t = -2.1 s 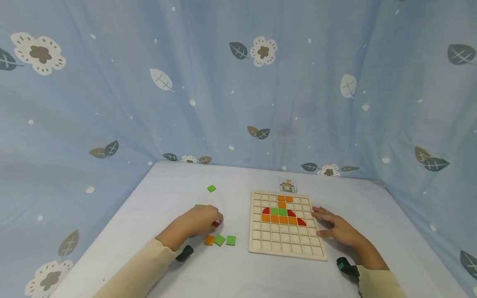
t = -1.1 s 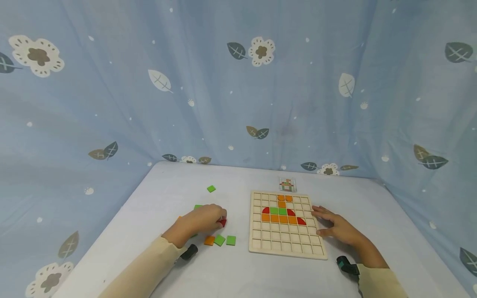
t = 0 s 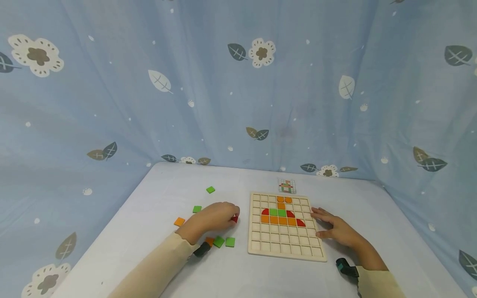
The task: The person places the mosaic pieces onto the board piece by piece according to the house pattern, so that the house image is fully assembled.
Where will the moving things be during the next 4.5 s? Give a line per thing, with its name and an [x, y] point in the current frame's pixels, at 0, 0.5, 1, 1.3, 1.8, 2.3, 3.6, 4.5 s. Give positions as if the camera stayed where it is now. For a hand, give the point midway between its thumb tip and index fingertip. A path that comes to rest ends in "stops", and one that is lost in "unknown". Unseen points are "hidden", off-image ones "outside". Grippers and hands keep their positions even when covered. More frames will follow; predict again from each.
red quarter-circle mosaic tile: [235, 219] [243, 216] [251, 215] [253, 215] [255, 216] stops
left hand: [233, 225] [242, 222] [249, 221] [252, 221] [255, 222] [256, 223] [250, 222] [232, 225]

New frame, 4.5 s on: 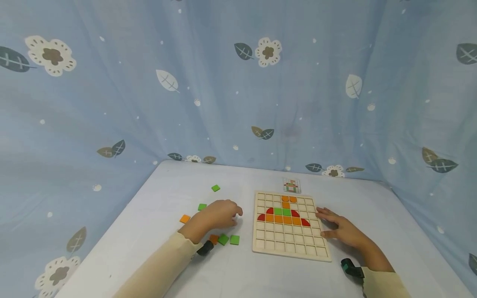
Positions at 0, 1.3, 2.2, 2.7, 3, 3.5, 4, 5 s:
green square mosaic tile: [235, 239] [235, 239] [237, 239] [244, 234] [249, 231] [257, 229] [264, 226] [284, 226]
left hand: [237, 223] [231, 245] [235, 245] [242, 239] [247, 235] [256, 234] [262, 231] [285, 230]

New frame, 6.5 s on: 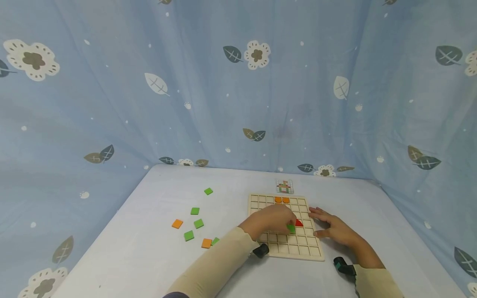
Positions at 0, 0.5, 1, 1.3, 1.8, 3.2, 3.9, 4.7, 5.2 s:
left hand: [289, 233] [289, 235] [289, 235] [287, 235] [275, 226] [240, 228] [219, 241] [214, 247] [218, 247]

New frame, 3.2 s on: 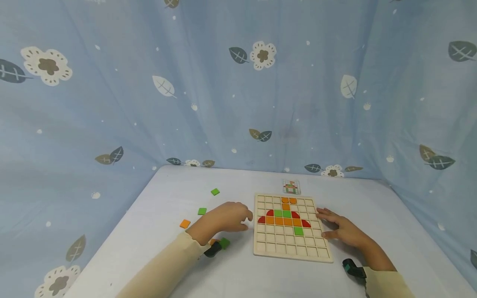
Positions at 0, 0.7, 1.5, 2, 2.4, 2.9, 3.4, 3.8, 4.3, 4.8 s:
green square mosaic tile: [224, 243] [224, 243] [225, 243] [228, 241] [231, 238] [234, 235] [235, 236] [239, 234] [244, 232] [260, 228]
left hand: [247, 229] [226, 241] [220, 247] [225, 247] [228, 244] [232, 241] [231, 241] [237, 239] [243, 238] [258, 231]

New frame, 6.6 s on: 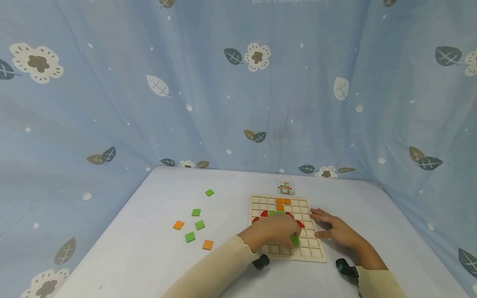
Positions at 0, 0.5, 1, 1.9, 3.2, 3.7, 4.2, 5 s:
left hand: [293, 247] [293, 248] [291, 246] [293, 246] [244, 226] [226, 213] [218, 202] [209, 194]

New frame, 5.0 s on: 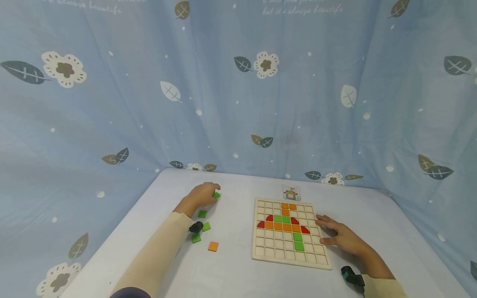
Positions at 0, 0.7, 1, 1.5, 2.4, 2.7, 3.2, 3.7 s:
green square mosaic tile: [216, 195] [217, 195] [217, 196] [218, 197] [231, 209] [238, 214] [250, 219] [263, 227]
left hand: [216, 196] [216, 196] [215, 197] [215, 199] [230, 213] [237, 218] [250, 223] [261, 233]

